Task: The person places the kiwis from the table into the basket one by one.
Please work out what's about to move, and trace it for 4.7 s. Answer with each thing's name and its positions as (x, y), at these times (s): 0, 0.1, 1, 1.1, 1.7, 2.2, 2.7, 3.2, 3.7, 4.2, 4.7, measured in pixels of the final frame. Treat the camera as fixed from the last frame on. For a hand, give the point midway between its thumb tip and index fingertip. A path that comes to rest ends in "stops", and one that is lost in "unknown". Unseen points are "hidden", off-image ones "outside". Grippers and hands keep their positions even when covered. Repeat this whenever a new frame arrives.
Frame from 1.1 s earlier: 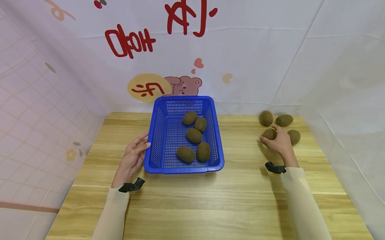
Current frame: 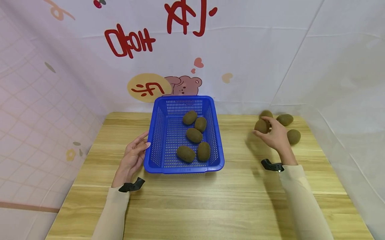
brown kiwi: (262, 127) (260, 127) (244, 120) (242, 119) (223, 118) (206, 119) (193, 123) (186, 125) (169, 122) stops
right hand: (260, 125) (258, 124) (240, 118) (237, 118) (217, 117) (200, 119) (186, 123) (179, 125) (187, 122) (202, 117) (222, 115)

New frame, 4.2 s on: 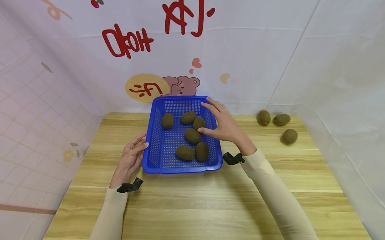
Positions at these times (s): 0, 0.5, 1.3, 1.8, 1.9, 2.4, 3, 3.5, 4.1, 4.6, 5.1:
brown kiwi: (289, 137) (289, 137) (289, 137) (289, 137) (289, 137) (289, 137) (289, 136) (288, 133) (282, 127) (269, 124) (257, 121)
right hand: (200, 117) (220, 115) (254, 115) (275, 118) (277, 119) (288, 125) (292, 132) (290, 130) (281, 123) (269, 121) (256, 118)

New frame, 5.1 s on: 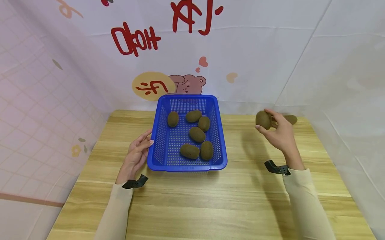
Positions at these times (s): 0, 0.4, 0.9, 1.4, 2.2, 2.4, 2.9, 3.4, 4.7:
brown kiwi: (263, 121) (251, 118) (235, 114) (219, 114) (192, 122) (189, 122) (177, 143) stops
right hand: (262, 118) (249, 116) (233, 113) (215, 114) (187, 121) (184, 123) (189, 121) (204, 115) (250, 106)

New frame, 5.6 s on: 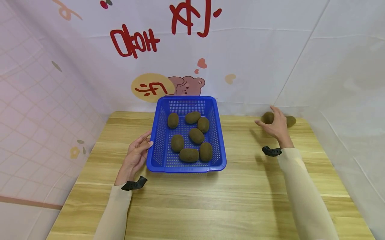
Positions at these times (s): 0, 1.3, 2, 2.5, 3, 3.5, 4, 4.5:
brown kiwi: (268, 118) (268, 118) (265, 116) (260, 114) (252, 111) (243, 109) (230, 107) (216, 108)
right hand: (266, 113) (270, 115) (267, 113) (261, 112) (252, 110) (243, 108) (230, 106) (215, 107)

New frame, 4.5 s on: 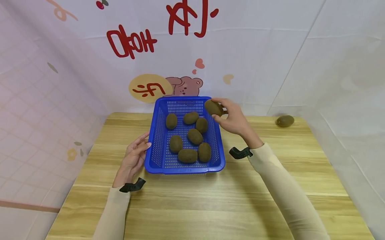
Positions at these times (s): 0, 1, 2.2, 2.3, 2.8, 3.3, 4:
brown kiwi: (214, 108) (184, 127) stops
right hand: (213, 108) (188, 116) (224, 109) (228, 109) (246, 108) (260, 108) (274, 112)

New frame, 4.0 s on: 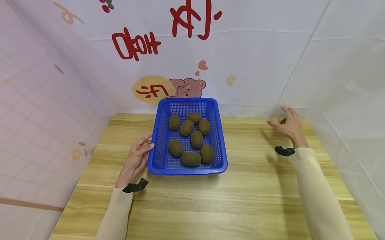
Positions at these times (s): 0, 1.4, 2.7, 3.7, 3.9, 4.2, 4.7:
brown kiwi: (285, 122) (287, 122) (270, 120) (251, 116) (247, 116) (238, 115) (223, 118)
right hand: (278, 114) (288, 118) (271, 119) (251, 117) (245, 116) (235, 115) (217, 119)

